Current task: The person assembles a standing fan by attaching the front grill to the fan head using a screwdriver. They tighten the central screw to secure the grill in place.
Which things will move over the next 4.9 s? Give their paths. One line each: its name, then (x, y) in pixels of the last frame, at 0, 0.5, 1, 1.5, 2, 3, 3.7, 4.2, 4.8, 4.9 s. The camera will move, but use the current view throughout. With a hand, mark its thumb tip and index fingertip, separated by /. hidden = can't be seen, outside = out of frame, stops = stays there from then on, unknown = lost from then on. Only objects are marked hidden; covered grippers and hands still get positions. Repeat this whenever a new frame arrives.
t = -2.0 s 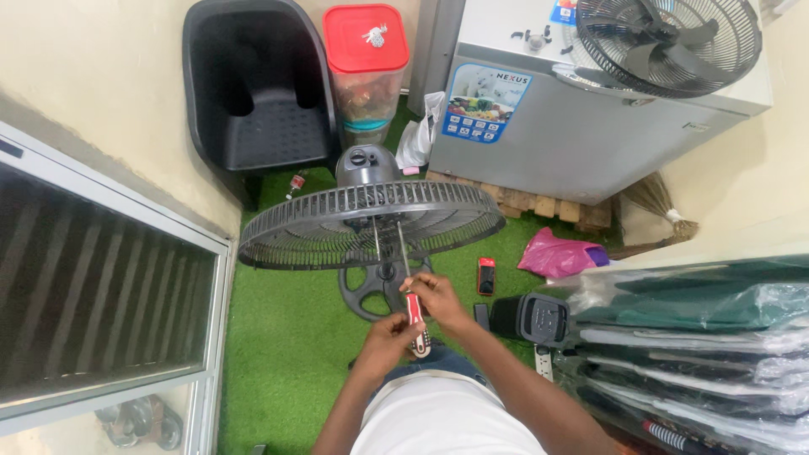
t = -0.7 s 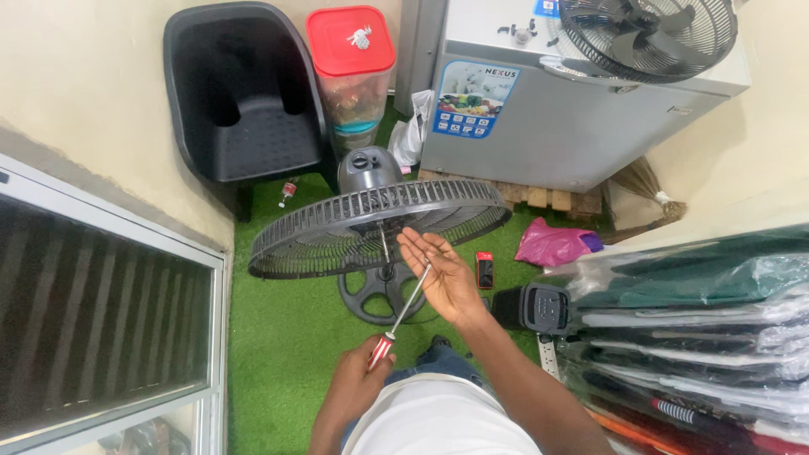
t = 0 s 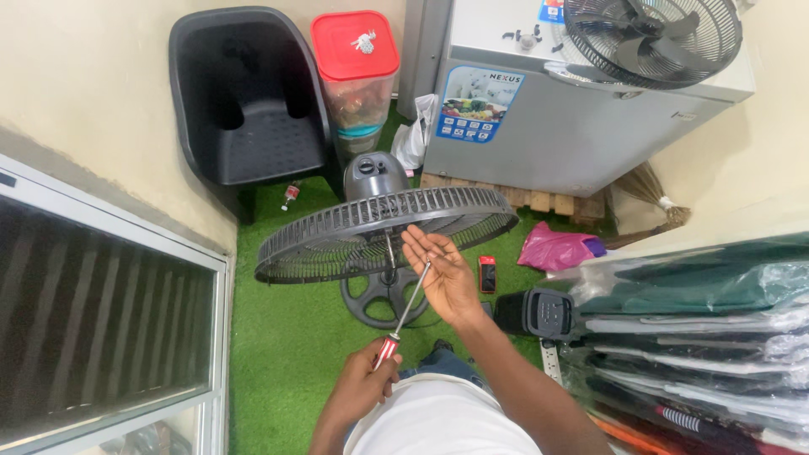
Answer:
red and white handled screwdriver: (397, 329) (403, 326) (402, 340) (399, 340) (395, 337) (364, 326) (364, 309) stops
left hand: (397, 359)/(400, 358) (405, 355)/(410, 355) (400, 363)/(417, 358) (398, 365)/(411, 358) (395, 362)/(410, 356) (364, 338)/(380, 338) (365, 317)/(379, 316) (364, 313)/(377, 311) stops
right hand: (431, 254)/(430, 238) (435, 252)/(437, 234) (434, 263)/(438, 243) (441, 253)/(431, 240) (436, 255)/(420, 254) (432, 263)/(420, 264) (391, 266)/(389, 271) stops

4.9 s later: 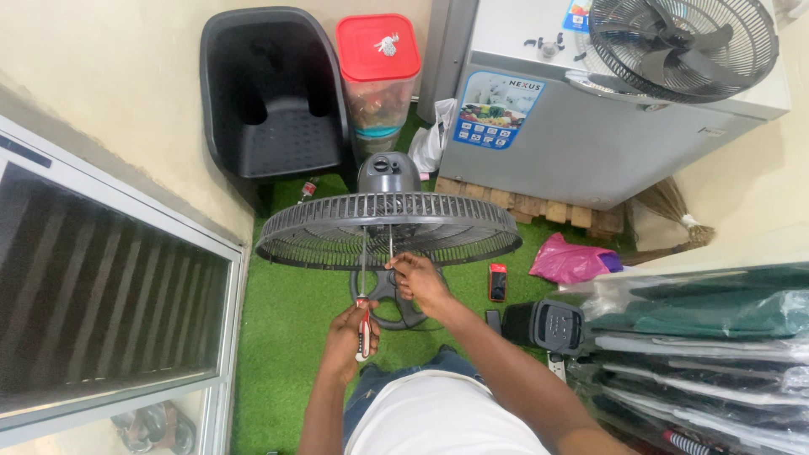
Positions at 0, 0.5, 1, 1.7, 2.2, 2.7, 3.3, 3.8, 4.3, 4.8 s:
red and white handled screwdriver: (363, 297) (357, 292) (353, 290) (351, 289) (349, 285) (346, 282) (355, 284) (359, 284) (362, 285) (353, 284)
left hand: (364, 304)/(378, 306) (357, 304)/(364, 295) (332, 315)/(339, 292) (331, 308)/(343, 297) (349, 308)/(330, 297) (344, 308)/(331, 294) (343, 307)/(354, 306) (359, 313)/(352, 298) (355, 305)/(368, 307) (344, 305)/(346, 291)

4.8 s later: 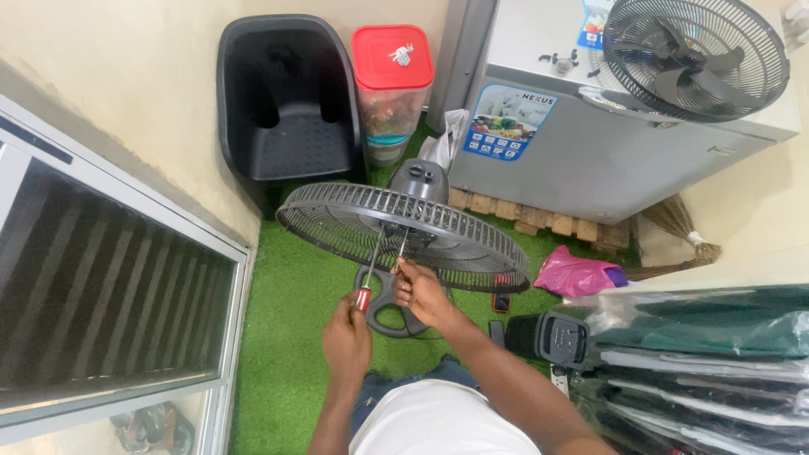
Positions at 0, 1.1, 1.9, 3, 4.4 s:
red and white handled screwdriver: (365, 288) (362, 285) (361, 286) (361, 293) (384, 294)
left hand: (357, 308)/(358, 295) (363, 307)/(338, 289) (361, 306)/(352, 289) (358, 313)/(351, 304) (377, 313)/(377, 307)
right hand: (402, 260)/(397, 273) (405, 260)/(400, 274) (405, 258)/(400, 272) (404, 258)/(402, 270) (477, 271)/(479, 283)

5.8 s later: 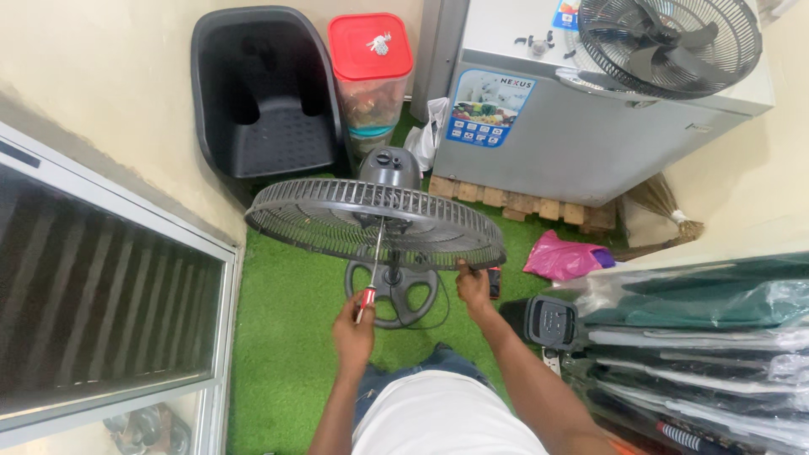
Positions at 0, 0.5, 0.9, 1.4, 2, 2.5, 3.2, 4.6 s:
red and white handled screwdriver: (370, 287) (372, 286) (374, 289) (369, 286) (368, 286) (365, 301) (370, 338) (377, 322)
left hand: (368, 304)/(365, 291) (367, 305)/(368, 295) (362, 303)/(372, 290) (372, 303)/(354, 290) (369, 311)/(363, 290) (364, 326)/(353, 308) (358, 368)/(348, 341) (365, 351)/(357, 324)
right hand: (460, 260)/(459, 268) (461, 260)/(463, 278) (461, 261)/(463, 277) (453, 272)/(451, 275) (374, 266)/(376, 277) (382, 266)/(377, 274) (421, 260)/(413, 248) (437, 252)/(431, 259)

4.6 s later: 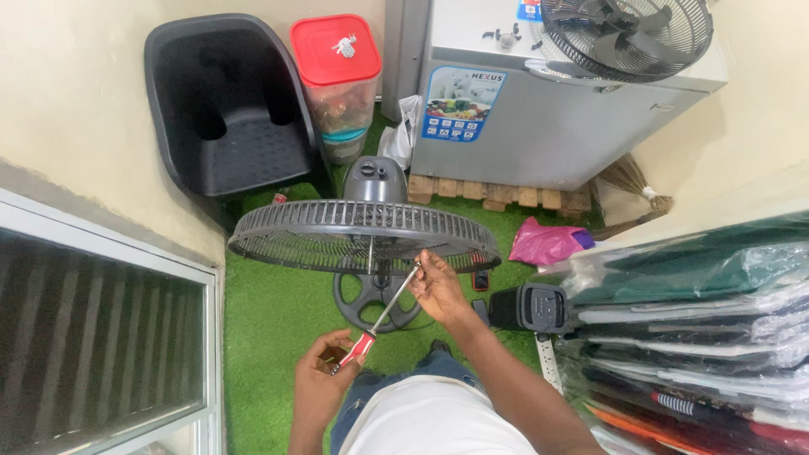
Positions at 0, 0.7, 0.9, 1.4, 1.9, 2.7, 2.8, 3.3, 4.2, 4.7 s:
red and white handled screwdriver: (372, 331) (367, 331) (364, 334) (355, 329) (349, 328) (330, 301) (330, 301) (333, 299) (328, 287) (326, 282)
left hand: (362, 362)/(351, 335) (354, 359)/(345, 334) (349, 358)/(345, 335) (341, 354)/(342, 335) (343, 349)/(337, 333) (328, 320)/(324, 310) (329, 318)/(324, 310) (324, 324)/(329, 300) (333, 322)/(324, 294) (331, 315)/(314, 292)
right hand: (426, 253)/(420, 261) (420, 261)/(415, 260) (416, 262)/(411, 263) (407, 268)/(402, 267) (398, 258)/(388, 253) (371, 263)/(362, 274) (371, 264)/(363, 274) (367, 265)/(363, 275) (337, 279)/(328, 291) (359, 252)/(349, 248)

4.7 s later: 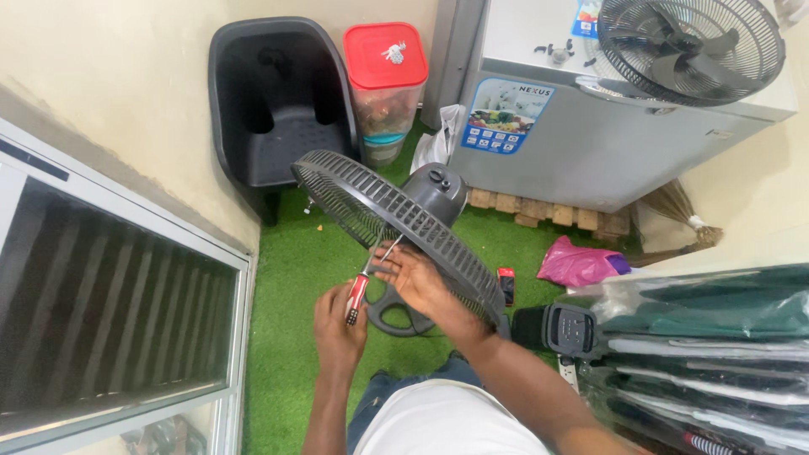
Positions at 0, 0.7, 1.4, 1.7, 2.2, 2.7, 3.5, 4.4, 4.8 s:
red and white handled screwdriver: (363, 276) (369, 290) (364, 288) (364, 290) (367, 289) (369, 291) (372, 292) (388, 294) (388, 294)
left hand: (365, 308)/(351, 284) (352, 321)/(362, 304) (362, 315)/(355, 298) (353, 313)/(350, 304) (369, 316)/(364, 298) (355, 311)/(368, 304) (375, 310)/(366, 296) (385, 312)/(390, 299) (384, 313)/(388, 300)
right hand: (395, 250)/(386, 245) (409, 255)/(401, 255) stops

